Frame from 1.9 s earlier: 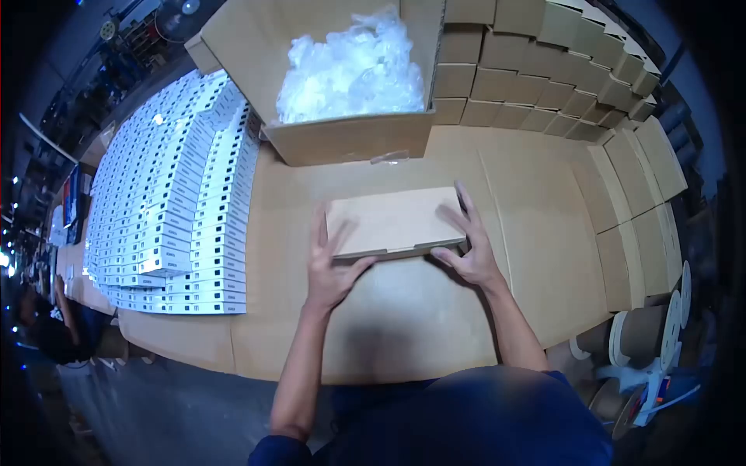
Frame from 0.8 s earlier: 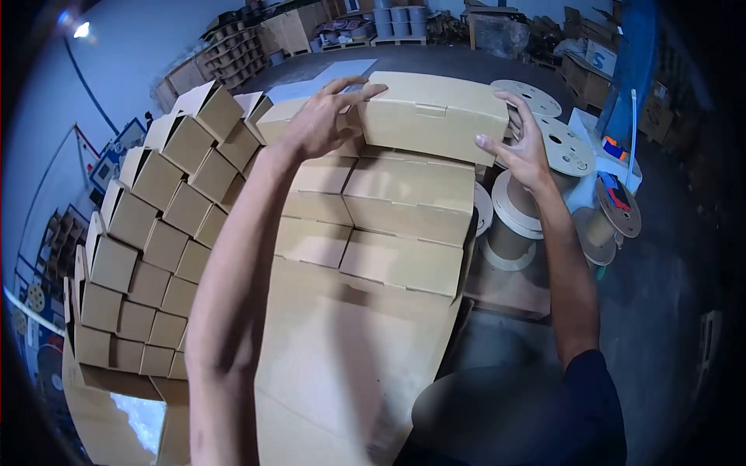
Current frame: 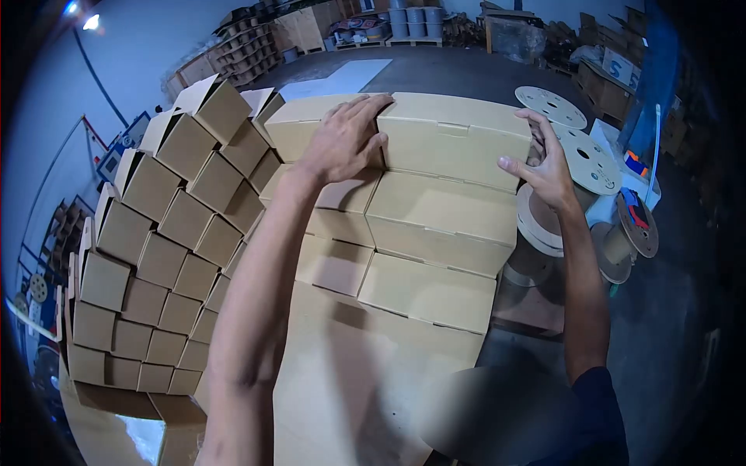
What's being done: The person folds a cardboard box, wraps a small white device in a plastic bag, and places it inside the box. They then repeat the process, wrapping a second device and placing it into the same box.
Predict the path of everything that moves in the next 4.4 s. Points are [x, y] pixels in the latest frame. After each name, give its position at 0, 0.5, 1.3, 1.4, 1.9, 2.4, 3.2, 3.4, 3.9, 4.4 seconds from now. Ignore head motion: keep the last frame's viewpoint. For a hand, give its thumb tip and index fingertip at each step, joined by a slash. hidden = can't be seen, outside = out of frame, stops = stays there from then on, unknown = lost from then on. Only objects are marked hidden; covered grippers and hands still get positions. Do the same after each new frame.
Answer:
brown cardboard box with open lid: [90, 324] [90, 324] [83, 340] [84, 339] hidden outside outside outside [194, 458] [192, 460]
left hand: [383, 136]/[389, 98] [370, 141]/[361, 89] [64, 349]/[62, 337] [60, 347]/[62, 348] unknown
right hand: [499, 162]/[515, 114] [516, 153]/[524, 93] [96, 340]/[65, 313] [104, 342]/[71, 314] [73, 379]/[48, 334] outside [204, 462]/[175, 434] [195, 452]/[184, 438] [198, 430]/[194, 425] outside

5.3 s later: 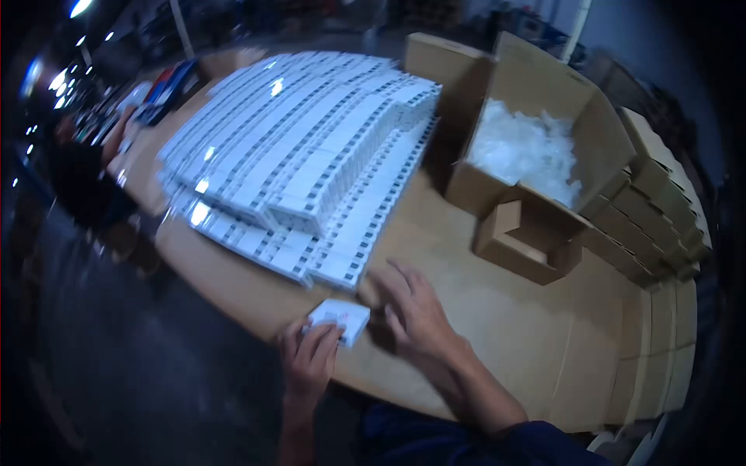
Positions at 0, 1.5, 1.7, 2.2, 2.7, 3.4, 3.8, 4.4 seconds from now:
small white square device: [339, 322] [566, 136] [578, 125] [567, 129] [586, 137] [587, 256] [576, 272] [544, 313]
clear plastic bag: hidden [527, 114] [537, 120] [535, 110] [566, 137] [550, 273] [542, 313] [519, 301]
left hand: [334, 344]/[341, 331] [521, 102]/[515, 100] [532, 110]/[529, 107] [536, 97]/[529, 94] [551, 109]/[547, 104] [535, 271]/[529, 258] [538, 307]/[535, 296] [518, 294]/[510, 264]
right hand: [393, 309]/[380, 271] [555, 155]/[558, 151] [553, 142]/[565, 130] [556, 139]/[559, 133] [579, 153]/[579, 156] [576, 278]/[574, 283] [586, 288]/[569, 288] [524, 330]/[532, 328]

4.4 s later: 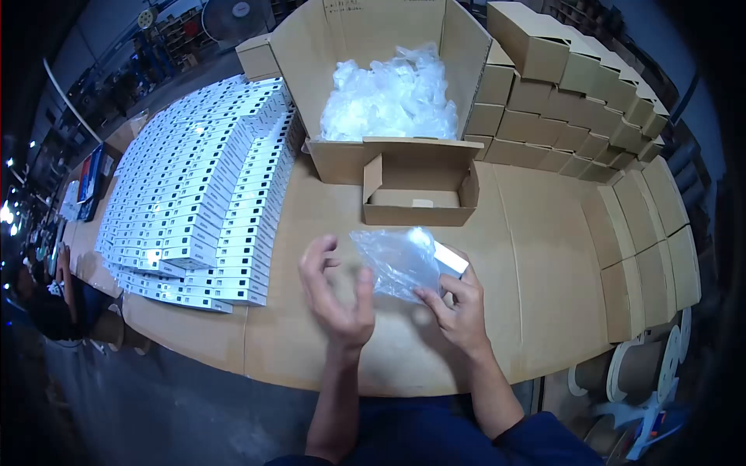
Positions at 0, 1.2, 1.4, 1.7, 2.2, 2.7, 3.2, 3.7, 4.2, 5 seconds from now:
small white square device: [444, 262] [441, 255] [464, 240] [471, 234] [467, 234] [394, 233] [391, 235] [390, 242] [403, 252] [404, 264]
clear plastic bag: [396, 262] [410, 275] [417, 246] [415, 246] [394, 261] [400, 277] [400, 283] [392, 273] [396, 265] [404, 264]
left hand: [360, 264]/[328, 237] [408, 233]/[394, 212] [360, 234]/[335, 215] [398, 269]/[381, 239] [408, 277]/[389, 247] [409, 283]/[388, 248] [392, 271]/[386, 245] [361, 260]/[372, 245] [363, 261]/[364, 246] [362, 265]/[362, 256]
right hand: [414, 292]/[428, 285] [429, 280]/[431, 284] [443, 267]/[443, 272] [453, 259]/[449, 264] [473, 251]/[473, 241] [444, 244]/[428, 242] [430, 226]/[406, 228] [432, 252]/[425, 250] [435, 250]/[430, 243] [441, 249]/[437, 245]

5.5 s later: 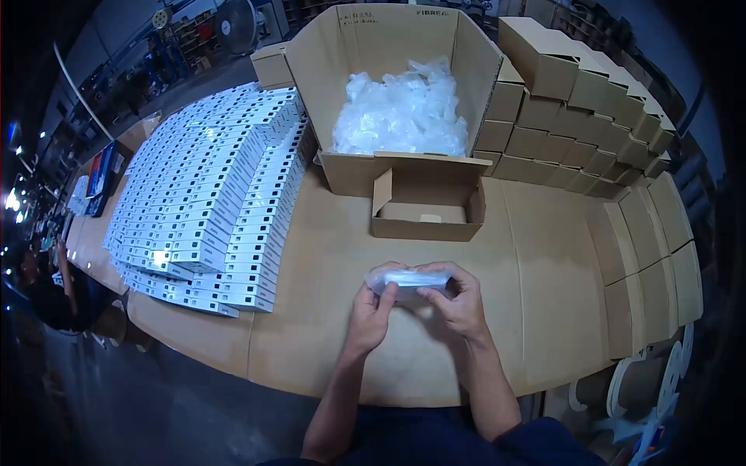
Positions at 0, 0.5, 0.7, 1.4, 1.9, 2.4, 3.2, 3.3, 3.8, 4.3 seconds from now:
small white square device: [415, 283] [409, 287] [410, 295] [439, 216] [474, 196] [480, 204] stops
clear plastic bag: [410, 283] [406, 286] [410, 295] [433, 214] [473, 193] [479, 203] stops
small white square device: hidden hidden hidden [245, 302] [245, 302] [245, 302] [245, 302] [243, 301] [274, 325] [398, 213]
left hand: [396, 285]/[397, 268] [374, 277]/[389, 281] [367, 280]/[379, 282] [375, 257]/[364, 219] [390, 253]/[388, 216] [393, 258]/[391, 216] [255, 330]/[238, 304] [251, 329]/[238, 305] [268, 348]/[268, 334] [350, 225]/[341, 197]
right hand: [418, 291]/[420, 271] [422, 306]/[418, 290] [419, 307]/[416, 285] [453, 243]/[454, 230] [479, 208]/[484, 200] [485, 214]/[486, 211] [279, 310]/[248, 284] [279, 310]/[245, 283] [298, 320]/[288, 285] [405, 223]/[390, 221]

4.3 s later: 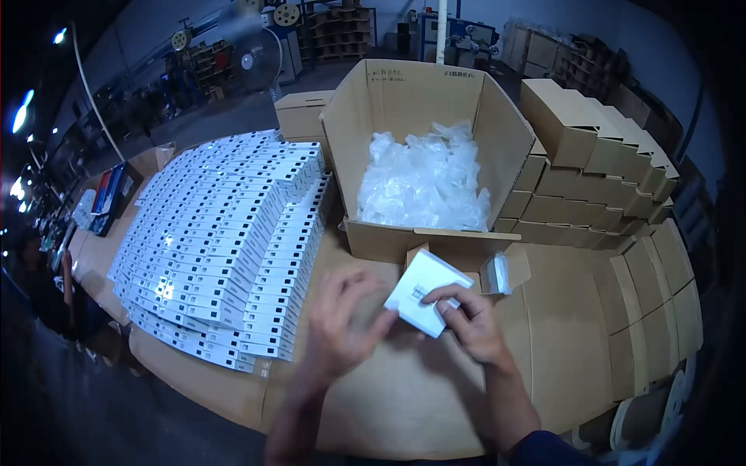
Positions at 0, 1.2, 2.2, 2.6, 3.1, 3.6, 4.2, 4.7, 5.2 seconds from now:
small white square device: [428, 291] [446, 243] [445, 339] [455, 327] [461, 335] [459, 332] [468, 338] [472, 334] [479, 335]
clear plastic bag: hidden [436, 282] [431, 380] [436, 367] [431, 358] [439, 373] [438, 371] [445, 374] [438, 361]
left hand: [389, 310]/[384, 286] [416, 270]/[416, 273] [420, 351]/[408, 346] [396, 355]/[382, 335] [400, 350]/[396, 348] [406, 357]/[413, 358] [426, 361]/[422, 354] [441, 359]/[438, 353] [426, 350]/[385, 314]
right hand: [438, 306]/[424, 303] [442, 274]/[445, 271] [441, 369]/[438, 364] [471, 337]/[460, 348] [473, 352]/[453, 339] [468, 346]/[452, 352] [456, 364]/[458, 363] [460, 360]/[463, 358] [459, 365]/[466, 359]

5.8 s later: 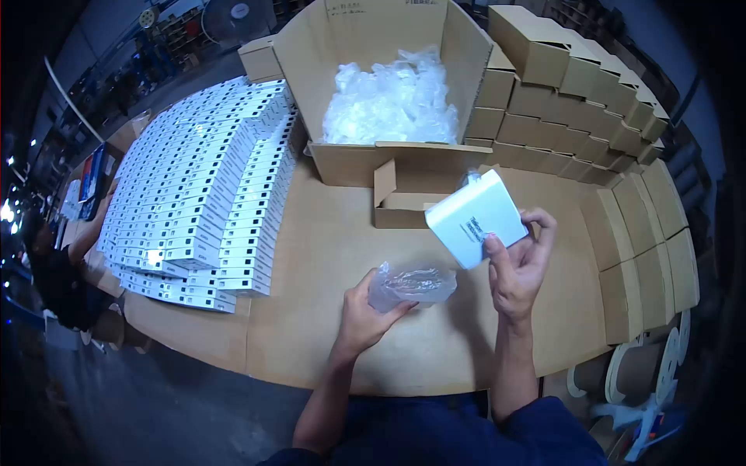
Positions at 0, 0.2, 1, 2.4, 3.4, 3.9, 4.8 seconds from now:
small white square device: [476, 219] [434, 232] [417, 260] [406, 278] [398, 287] [401, 287] [465, 180]
clear plastic bag: [413, 287] [412, 290] [410, 292] [398, 278] [396, 287] [399, 287] [464, 178]
left hand: [414, 301]/[400, 279] [415, 301]/[401, 279] [409, 303]/[396, 270] [390, 283]/[383, 253] [358, 270]/[374, 267] [391, 296]/[396, 279] [388, 248]/[389, 206]
right hand: [488, 239]/[516, 213] [456, 245]/[485, 225] [431, 246]/[442, 231] [410, 289]/[414, 265] [412, 297]/[405, 274] [422, 296]/[415, 276] [469, 198]/[475, 192]

